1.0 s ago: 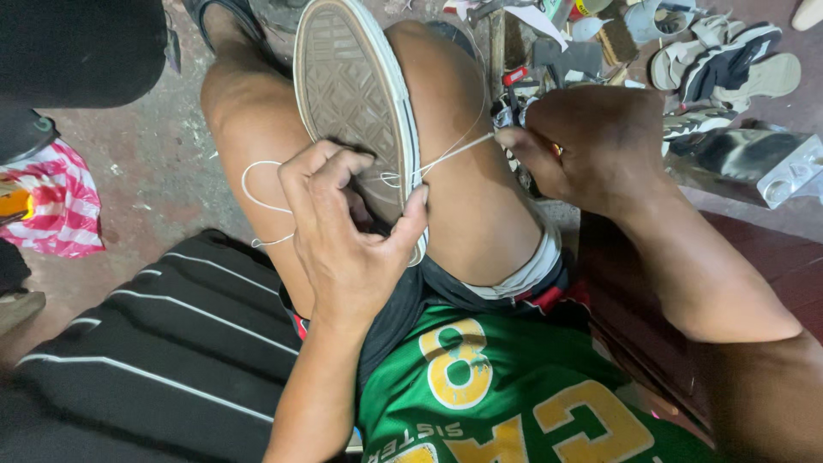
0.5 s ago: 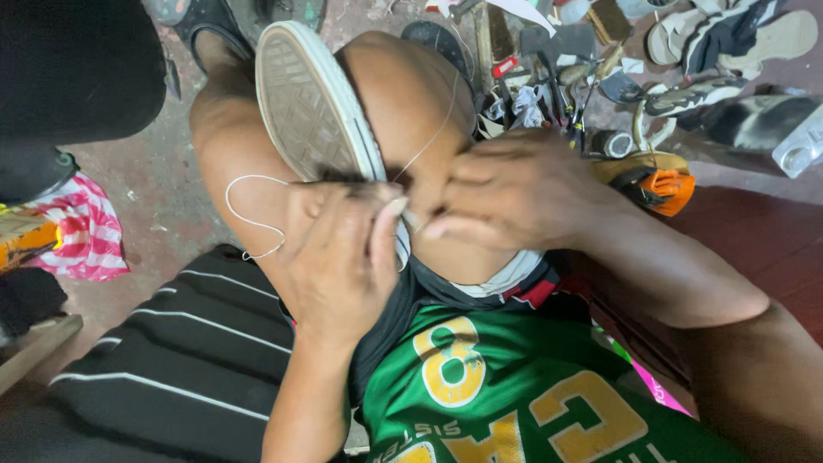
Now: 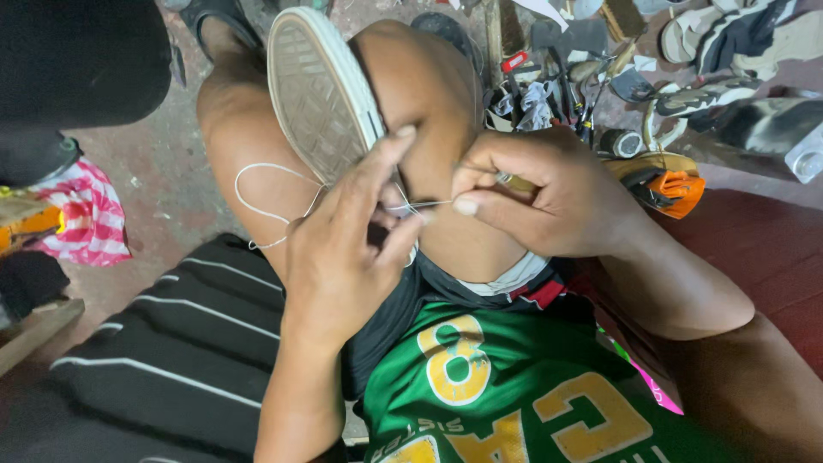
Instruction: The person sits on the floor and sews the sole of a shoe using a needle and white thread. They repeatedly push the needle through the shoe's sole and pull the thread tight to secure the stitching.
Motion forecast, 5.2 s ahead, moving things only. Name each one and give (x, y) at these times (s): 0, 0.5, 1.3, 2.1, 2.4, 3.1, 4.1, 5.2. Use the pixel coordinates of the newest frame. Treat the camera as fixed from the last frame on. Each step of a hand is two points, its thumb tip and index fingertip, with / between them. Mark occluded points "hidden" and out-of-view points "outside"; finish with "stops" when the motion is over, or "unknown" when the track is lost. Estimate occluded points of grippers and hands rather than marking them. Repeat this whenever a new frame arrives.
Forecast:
white sneaker with brown sole: (341, 131) (340, 139) (341, 154) (343, 152) (344, 153) (345, 143) (360, 144) (359, 138)
wooden-handled stitching awl: (512, 184) (496, 186) (468, 189) (420, 211) (422, 202) (417, 176) hidden (415, 178)
white sewing thread: (409, 206) (404, 185) (368, 196) (311, 227) (315, 216) (358, 186) (373, 197) (367, 184)
left hand: (420, 213)/(391, 129) (440, 229)/(349, 127) (349, 228)/(322, 197) (229, 233)/(205, 284) (323, 235)/(285, 236) (343, 184)/(330, 215) (385, 209)/(329, 215) (397, 204)/(351, 155)
right hand: (450, 205)/(452, 187) (654, 12)/(663, 19) (432, 209)/(417, 142) (374, 226)/(365, 152) (383, 238)/(388, 125) (378, 229)/(390, 125) (466, 164)/(477, 191) (450, 195)/(417, 171)

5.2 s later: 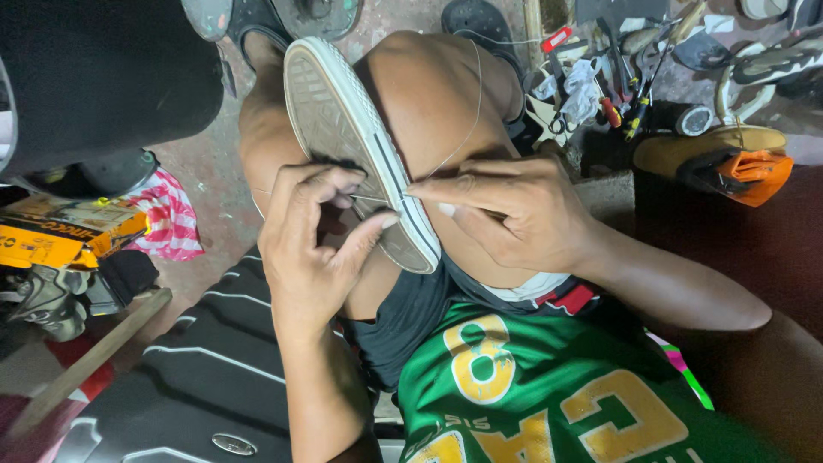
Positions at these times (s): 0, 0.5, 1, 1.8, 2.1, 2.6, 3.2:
white sneaker with brown sole: (360, 154) (355, 151) (348, 152) (338, 168) (338, 169) (356, 165) (355, 177)
wooden-handled stitching awl: (418, 190) (415, 188) (414, 179) (453, 171) (435, 179) (458, 186) (420, 202)
white sewing thread: (370, 199) (369, 196) (364, 195) (352, 211) (352, 213) (358, 241) (378, 223)
left hand: (401, 217)/(351, 173) (400, 213)/(349, 167) (399, 208)/(350, 153) (390, 224)/(345, 164) (389, 223)/(342, 163) (338, 255)/(316, 254) (357, 218)/(361, 205)
right hand: (455, 205)/(417, 185) (454, 205)/(412, 182) (449, 204)/(420, 180) (430, 192)/(426, 186) (407, 200)/(424, 193) (434, 195)/(423, 188) (431, 206)/(415, 195)

